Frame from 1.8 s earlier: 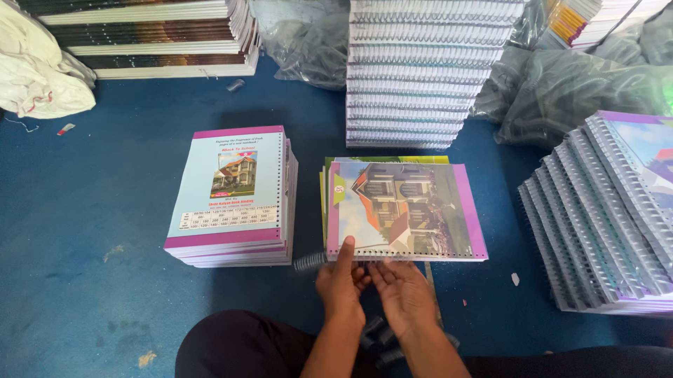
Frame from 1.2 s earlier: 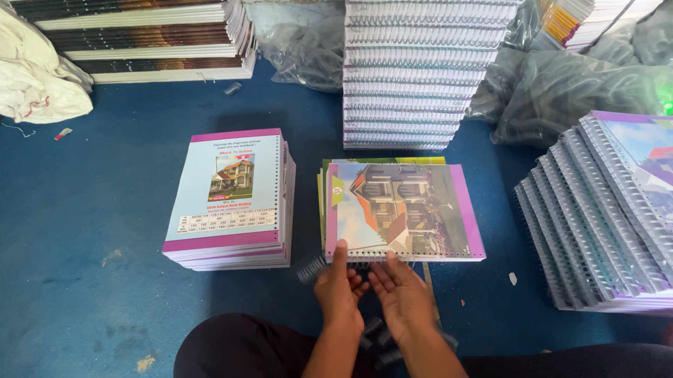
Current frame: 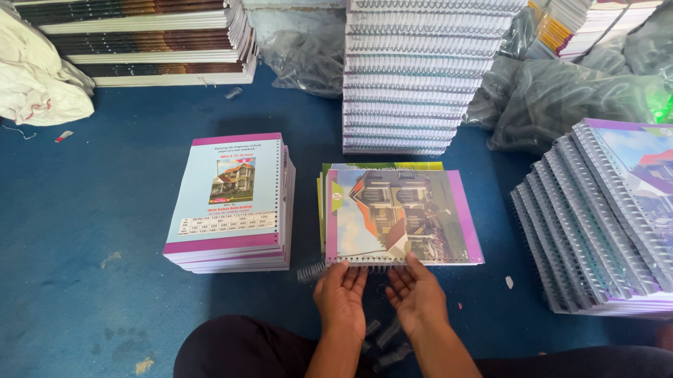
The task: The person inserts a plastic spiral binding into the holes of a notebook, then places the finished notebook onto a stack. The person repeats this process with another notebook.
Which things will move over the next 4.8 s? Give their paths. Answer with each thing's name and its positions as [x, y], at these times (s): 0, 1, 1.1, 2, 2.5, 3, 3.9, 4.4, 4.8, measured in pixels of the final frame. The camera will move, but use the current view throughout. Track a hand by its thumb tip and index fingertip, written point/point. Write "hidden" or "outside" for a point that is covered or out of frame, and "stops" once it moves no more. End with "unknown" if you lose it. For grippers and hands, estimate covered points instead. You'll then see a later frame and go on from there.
right hand: [411, 255]/[404, 261] [391, 261]/[391, 261] [392, 258]/[390, 263] [409, 267]/[402, 264] [414, 263]/[412, 264] [417, 251]/[407, 271] [421, 248]/[400, 268] [399, 252]/[393, 264] [395, 258]/[393, 259]

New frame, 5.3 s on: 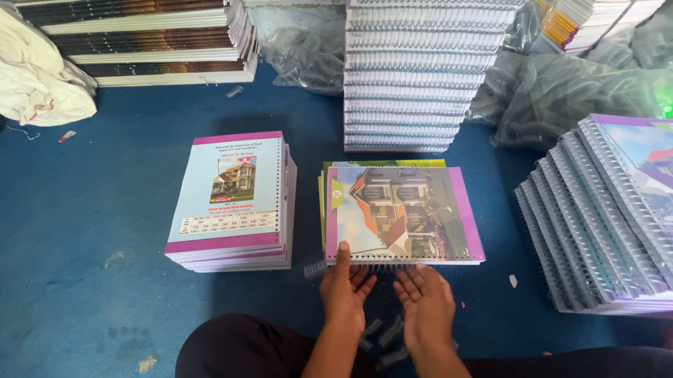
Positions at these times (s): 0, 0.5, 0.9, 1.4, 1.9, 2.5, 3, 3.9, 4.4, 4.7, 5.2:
left hand: [343, 246]/[354, 258] [345, 251]/[352, 251] [341, 259]/[344, 255] [339, 246]/[346, 258] [350, 269]/[345, 259] [345, 248]/[352, 256] [331, 250]/[339, 252] [342, 250]/[352, 254] [340, 253]/[348, 254] [338, 253]/[348, 253] [341, 255]/[344, 258]
right hand: [424, 267]/[422, 267] [423, 256]/[418, 260] [425, 250]/[412, 266] [423, 249]/[406, 251] [410, 253]/[396, 254] [397, 263]/[401, 254] [399, 252]/[398, 251] [411, 253]/[402, 259] [428, 258]/[426, 262] [433, 253]/[419, 259] [428, 249]/[407, 255]

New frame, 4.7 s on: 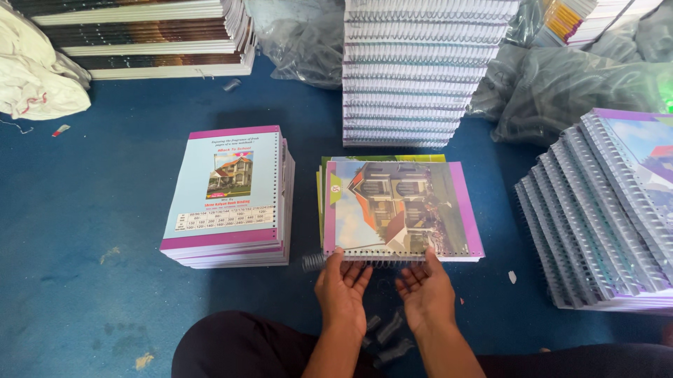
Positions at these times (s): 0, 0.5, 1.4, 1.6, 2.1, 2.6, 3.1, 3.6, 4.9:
left hand: [337, 249]/[346, 249] [340, 251]/[343, 254] [350, 253]/[349, 250] [354, 247]/[355, 256] [353, 246]/[355, 255] [353, 245]/[354, 255] [348, 253]/[343, 253] [333, 253]/[340, 251] [334, 248]/[342, 242]
right hand: [432, 249]/[418, 254] [428, 245]/[406, 250] [408, 245]/[397, 258] [399, 258]/[402, 253] [426, 260]/[419, 258] [431, 254]/[429, 254] [429, 252]/[422, 254] [424, 243]/[411, 262] [411, 249]/[407, 256]

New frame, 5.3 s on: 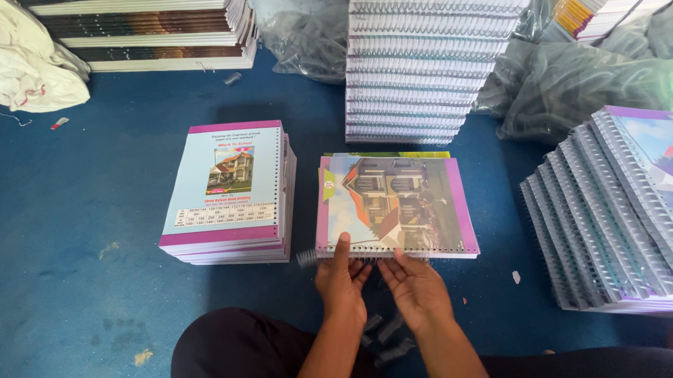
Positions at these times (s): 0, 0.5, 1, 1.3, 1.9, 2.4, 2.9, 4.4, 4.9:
left hand: [345, 235]/[345, 244] [347, 239]/[348, 254] [341, 240]/[341, 260] [338, 239]/[345, 259] [339, 246]/[346, 244] [342, 236]/[347, 255] [349, 240]/[347, 258] [331, 251]/[335, 250] [334, 238]/[343, 254]
right hand: [400, 250]/[399, 243] [408, 251]/[401, 246] [415, 248]/[410, 254] [435, 262]/[433, 262] [434, 250]/[423, 248] [416, 255]/[408, 245] [402, 252]/[401, 247] [441, 243]/[427, 249] [435, 247]/[419, 244]

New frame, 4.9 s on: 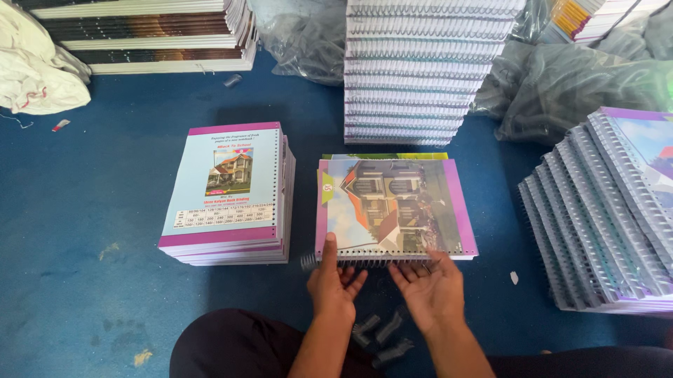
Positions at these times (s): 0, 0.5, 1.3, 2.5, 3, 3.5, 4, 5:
left hand: [333, 239]/[341, 255] [333, 243]/[333, 254] [341, 245]/[347, 247] [330, 243]/[332, 253] [337, 253]/[335, 254] [331, 241]/[344, 249] [342, 244]/[350, 253] [326, 252]/[329, 251]
right hand: [433, 249]/[417, 245] [405, 254]/[399, 245] [408, 257]/[407, 254] [442, 257]/[445, 261] [439, 244]/[428, 255] [413, 252]/[409, 254] [402, 249]/[401, 254] [413, 247]/[408, 258]

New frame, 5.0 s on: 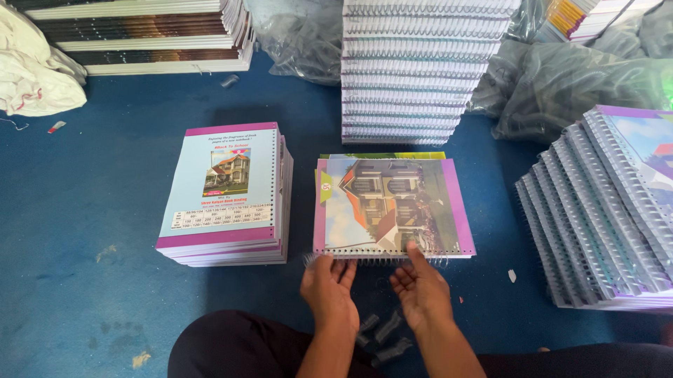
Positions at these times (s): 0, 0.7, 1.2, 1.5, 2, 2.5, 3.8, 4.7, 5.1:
left hand: [325, 252]/[328, 250] [332, 242]/[335, 262] [331, 242]/[336, 254] [332, 249]/[336, 250] [323, 247]/[330, 248] [331, 249]/[338, 246] [338, 243]/[341, 258] [336, 251]/[337, 251] [334, 242]/[337, 263]
right hand: [411, 245]/[407, 257] [440, 253]/[431, 252] [445, 248]/[436, 250] [444, 242]/[432, 251] [425, 249]/[421, 252] [419, 244]/[414, 253] [452, 264]/[448, 259] [453, 248]/[438, 247] [445, 246]/[427, 245]

